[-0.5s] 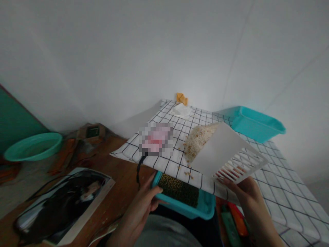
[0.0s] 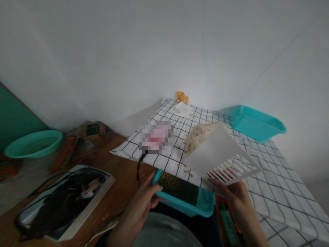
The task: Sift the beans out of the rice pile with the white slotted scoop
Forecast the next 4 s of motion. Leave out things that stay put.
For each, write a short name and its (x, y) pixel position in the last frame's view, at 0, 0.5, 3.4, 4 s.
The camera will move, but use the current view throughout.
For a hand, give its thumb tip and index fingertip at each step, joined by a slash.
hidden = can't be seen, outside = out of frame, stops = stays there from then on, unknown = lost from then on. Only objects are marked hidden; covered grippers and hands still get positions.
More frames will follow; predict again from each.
white slotted scoop: (222, 157) (213, 164) (216, 147) (220, 145)
right hand: (214, 179)/(212, 171) (211, 184)/(208, 173) (206, 169)/(206, 162) (206, 166)/(207, 161)

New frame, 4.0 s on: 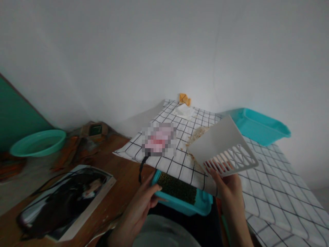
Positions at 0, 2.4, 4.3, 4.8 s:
white slotted scoop: (224, 148) (212, 130) (187, 120) (185, 123)
right hand: (210, 169)/(210, 164) (206, 148)/(207, 140) (191, 125)/(189, 124) (192, 134)/(191, 128)

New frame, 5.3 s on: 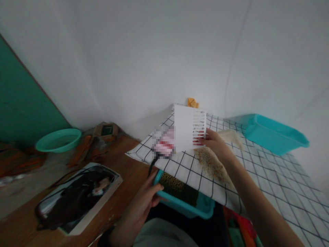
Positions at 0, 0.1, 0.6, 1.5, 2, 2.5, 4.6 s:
white slotted scoop: (190, 128) (188, 128) (179, 129) (200, 151) (295, 175) (251, 161) (261, 167)
teal tray with green and yellow beans: (184, 193) (183, 193) (184, 193) (184, 194) (198, 209) (201, 213) (200, 211)
left hand: (164, 185)/(164, 173) (164, 185)/(163, 173) (165, 186)/(164, 174) (166, 186)/(165, 173) (177, 197)/(175, 184) (179, 198)/(178, 189) (180, 199)/(179, 186)
right hand: (197, 141)/(195, 133) (195, 141)/(193, 133) (193, 140)/(189, 136) (227, 157)/(221, 156) (300, 197)/(303, 194) (255, 182)/(256, 178) (262, 190)/(264, 185)

